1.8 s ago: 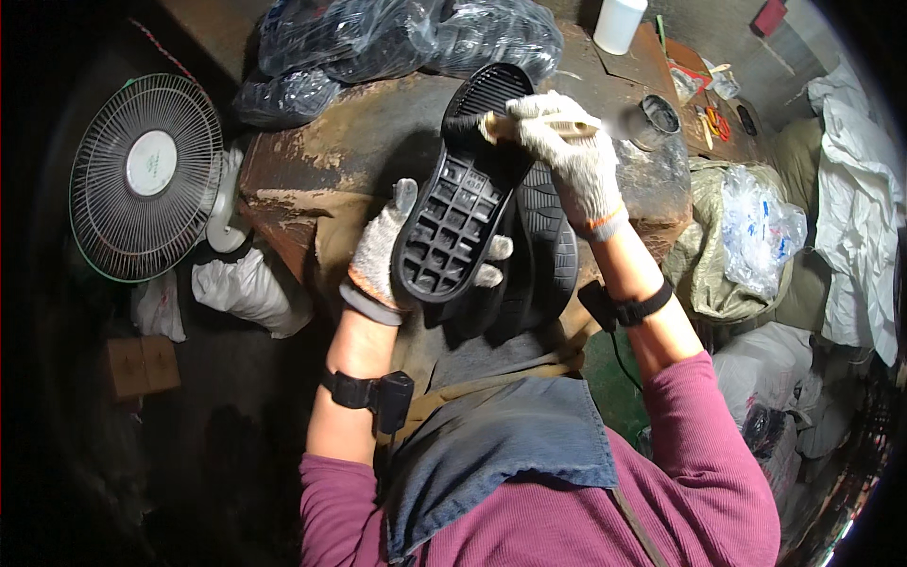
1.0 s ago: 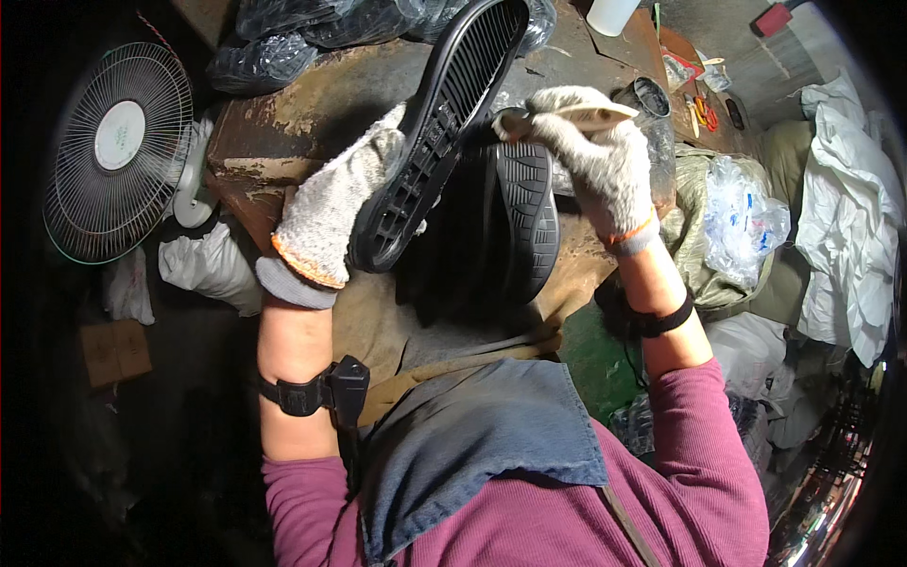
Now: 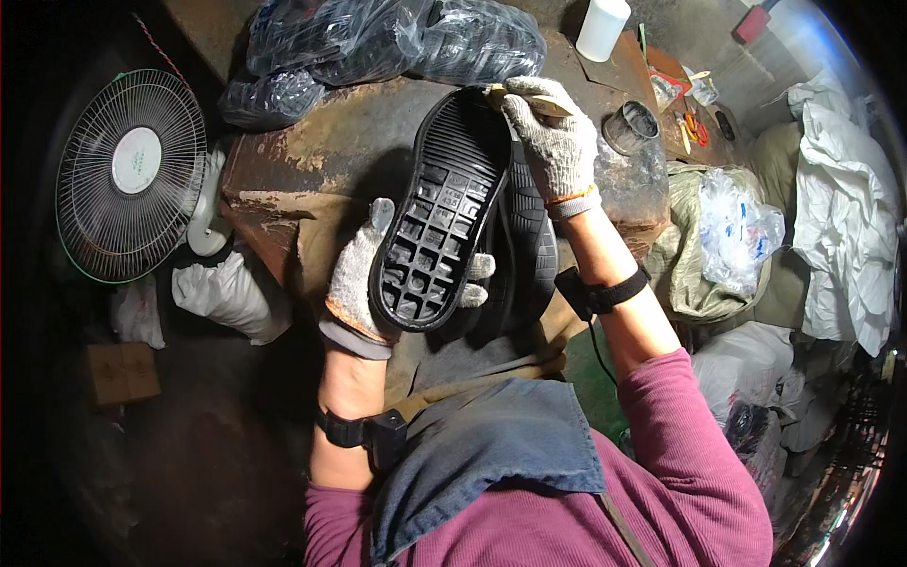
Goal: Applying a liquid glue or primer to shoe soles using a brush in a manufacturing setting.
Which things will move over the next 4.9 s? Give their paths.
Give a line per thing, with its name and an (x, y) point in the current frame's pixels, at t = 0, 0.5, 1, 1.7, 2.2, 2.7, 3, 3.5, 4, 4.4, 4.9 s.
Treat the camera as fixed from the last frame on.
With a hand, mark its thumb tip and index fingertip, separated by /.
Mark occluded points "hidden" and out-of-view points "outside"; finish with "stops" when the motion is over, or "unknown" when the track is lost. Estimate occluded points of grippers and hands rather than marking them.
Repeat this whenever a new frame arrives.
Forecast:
wooden-handled glue brush: (513, 96) (463, 110) (401, 284) (393, 245) (358, 174) (403, 115) (534, 104) (685, 124) (631, 122) (642, 142) (676, 106)
black rubber shoe sole: (445, 213) (426, 219) (379, 185) (361, 212) (303, 402) hidden hidden hidden hidden hidden hidden
black rubber shoe sole: hidden hidden hidden hidden hidden hidden hidden (426, 212) (374, 148) (447, 164) (478, 167)
left hand: (376, 198)/(458, 199) (362, 205)/(444, 201) (333, 221)/(378, 190) (321, 237)/(334, 207) (306, 437)/(323, 412) (226, 466)/(223, 467) (422, 249)/(414, 257) (440, 263)/(425, 214) (372, 206)/(371, 176) (392, 171)/(460, 167) (421, 160)/(488, 156)
right hand: (499, 101)/(505, 90) (469, 122)/(465, 109) (418, 293)/(402, 282) (397, 258)/(388, 238) (360, 172)/(357, 153) (416, 107)/(407, 108) (557, 105)/(548, 101) (695, 121)/(696, 120) (626, 115)/(629, 120) (650, 147)/(645, 142) (691, 121)/(680, 113)

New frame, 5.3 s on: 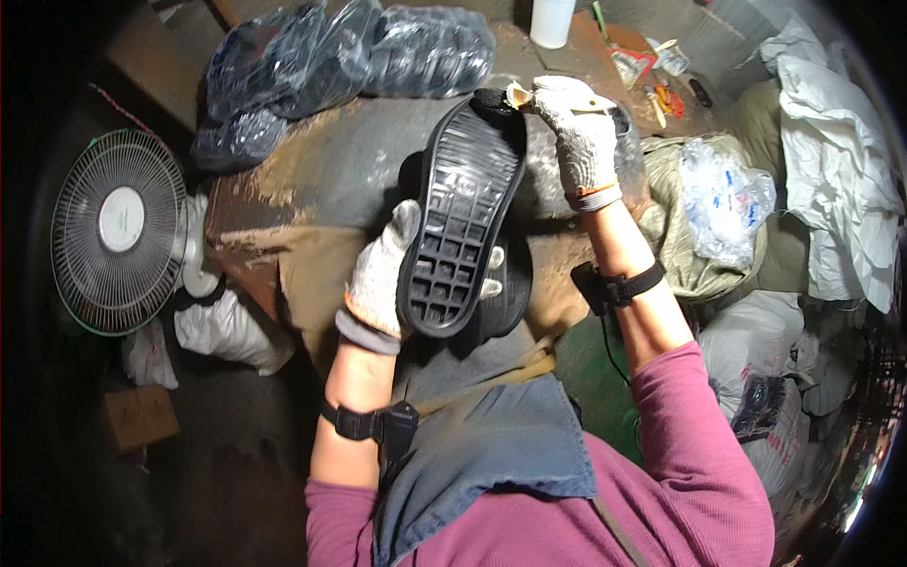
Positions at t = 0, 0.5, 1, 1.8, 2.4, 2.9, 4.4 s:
wooden-handled glue brush: (533, 99) (446, 284) (542, 171) (504, 106) (382, 284) (399, 342) (428, 149)
black rubber shoe sole: (459, 215) (424, 199) (441, 228) (423, 252) (384, 256) (345, 274) hidden
left hand: (396, 204)/(467, 200) (428, 232)/(412, 199) (404, 232)/(415, 206) (362, 242)/(432, 231) (361, 285)/(399, 253) (276, 282)/(326, 248) (357, 323)/(354, 289)
right hand: (537, 105)/(533, 92) (456, 304)/(457, 297) (549, 174)/(548, 158) (503, 114)/(504, 100) (396, 301)/(380, 292) (407, 346)/(402, 326) (477, 134)/(453, 123)

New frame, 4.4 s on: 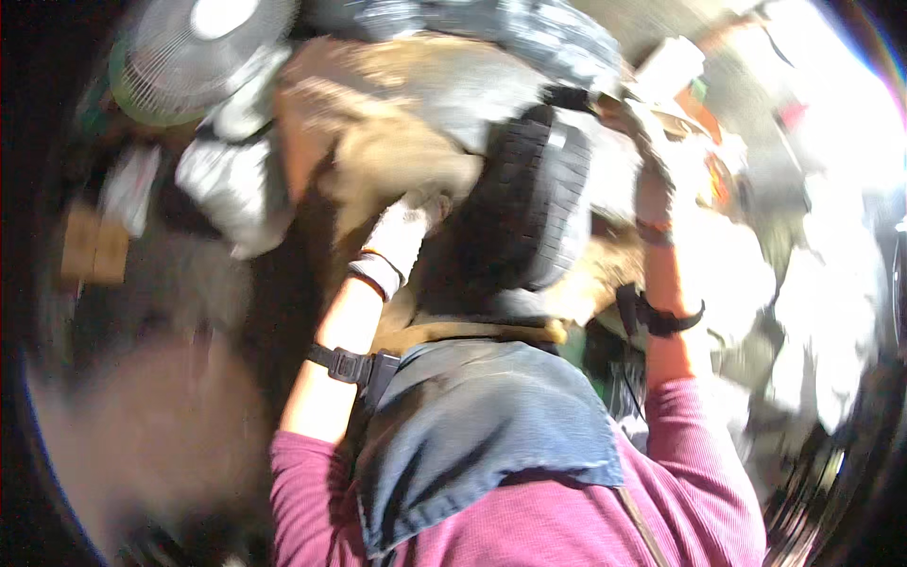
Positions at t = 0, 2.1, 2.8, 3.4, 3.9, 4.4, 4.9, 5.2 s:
wooden-handled glue brush: (609, 106) (640, 114) (594, 186) (638, 113) (622, 121) (531, 206) (523, 188) (593, 125)
black rubber shoe sole: (513, 191) (552, 174) (547, 145) (556, 190) (550, 191) (524, 138) (515, 140) (480, 218)
left hand: (403, 218)/(423, 185) (523, 130)/(571, 173) (532, 171)/(548, 122) (562, 181)/(570, 193) (520, 143)/(584, 184) (516, 146)/(546, 147) (491, 152)/(503, 133) (452, 248)/(460, 237)
right hand: (653, 121)/(637, 104) (645, 124)/(643, 110) (594, 196)/(597, 182) (631, 116)/(632, 107) (623, 124)/(625, 117) (533, 223)/(536, 210) (521, 208)/(516, 180) (586, 138)/(579, 113)

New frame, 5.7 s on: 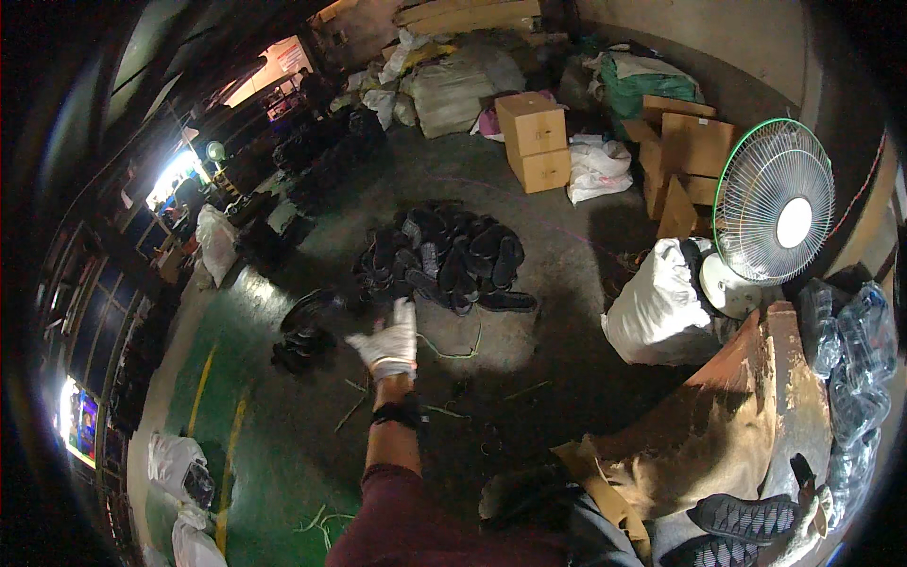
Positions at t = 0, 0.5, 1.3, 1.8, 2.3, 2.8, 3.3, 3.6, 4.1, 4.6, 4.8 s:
wooden-handled glue brush: (809, 490) (803, 553) hidden hidden hidden (758, 551) hidden outside (805, 558) (751, 531) (707, 561)
black rubber shoe sole: (743, 515) (758, 520) hidden hidden hidden (816, 540) hidden hidden (804, 554) (785, 531) (794, 527)
left hand: (361, 323)/(391, 299) (701, 554)/(750, 509) (789, 458)/(793, 467) (812, 476)/(810, 502) (793, 505)/(776, 549) (787, 480)/(787, 509) (782, 491)/(764, 525) (765, 490)/(746, 530) (764, 494)/(754, 543) (743, 516)/(748, 531) (770, 457)/(770, 499)

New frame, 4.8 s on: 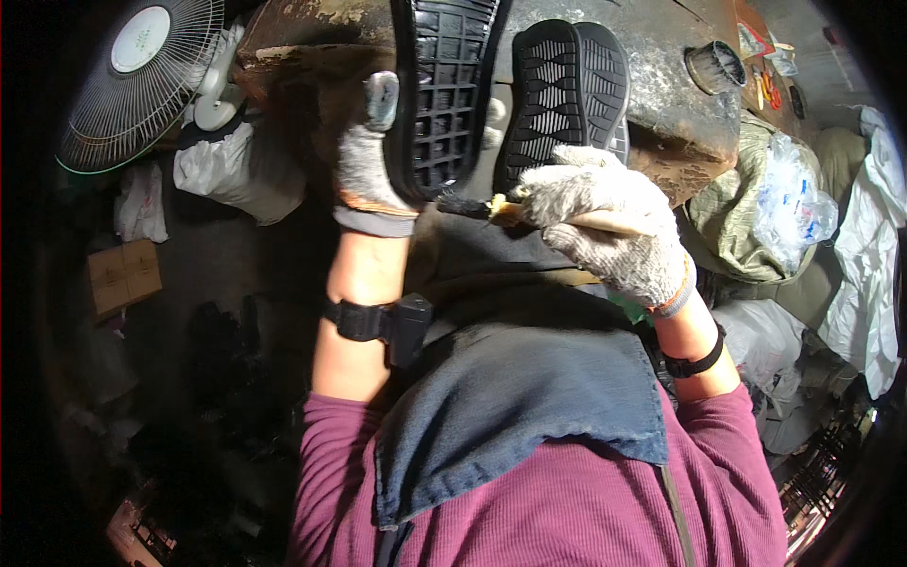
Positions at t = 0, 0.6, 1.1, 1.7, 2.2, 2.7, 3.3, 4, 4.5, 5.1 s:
wooden-handled glue brush: (524, 214) (544, 79) outside (650, 28) (769, 90) (726, 62) (753, 19) (608, 42) (618, 93) (657, 1)
black rubber shoe sole: (446, 78) (539, 109) (245, 493) hidden hidden hidden hidden hidden hidden hidden
black rubber shoe sole: (541, 106) (541, 106) (541, 106) (541, 106) (533, 110) (478, 11) outside (569, 51) (564, 31) (571, 98)
left hand: (363, 78)/(467, 63) (484, 179)/(483, 167) (273, 495)/(247, 468) (528, 137)/(506, 128) (513, 110)/(517, 88) (462, 54)/(467, 18) (420, 17)/(490, 19) (486, 28)/(583, 47) (516, 62)/(519, 26) (507, 65)/(560, 95)
right hand: (548, 232)/(540, 214) (641, 100)/(623, 65) (538, 6)/outside (684, 94)/(676, 77) (773, 94)/(772, 85) (727, 57)/(723, 58) (770, 39)/(763, 25) (612, 51)/(610, 30) (631, 103)/(625, 83) (650, 6)/outside

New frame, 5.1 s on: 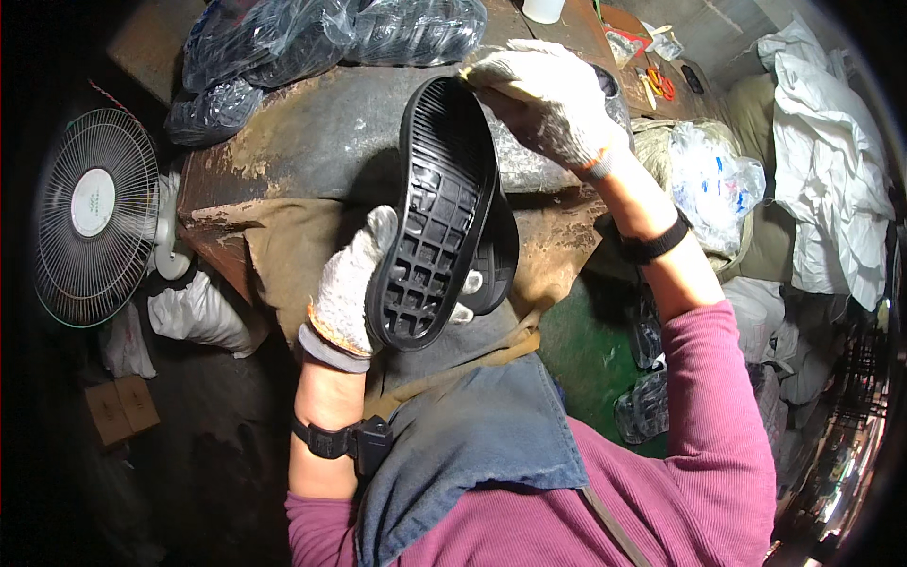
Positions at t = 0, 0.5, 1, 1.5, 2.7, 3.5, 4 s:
wooden-handled glue brush: (485, 81) (492, 88) (393, 246) (407, 255) (368, 110) (661, 84) (609, 89)
black rubber shoe sole: (434, 215) (429, 213) (386, 196) (345, 183) hidden hidden hidden
black rubber shoe sole: (496, 255) (496, 255) (496, 255) (496, 255) hidden (467, 208) (391, 154)
left hand: (373, 207)/(432, 208) (363, 204)/(433, 193) (334, 212)/(385, 188) (304, 189)/(339, 177) (225, 436)/(224, 433) (448, 216)/(433, 195) (396, 231)/(359, 183)
right hand: (480, 90)/(476, 79) (491, 91)/(496, 79) (411, 264)/(404, 251) (406, 259)/(401, 237) (338, 133)/(333, 123) (674, 104)/(669, 94) (609, 87)/(609, 81)

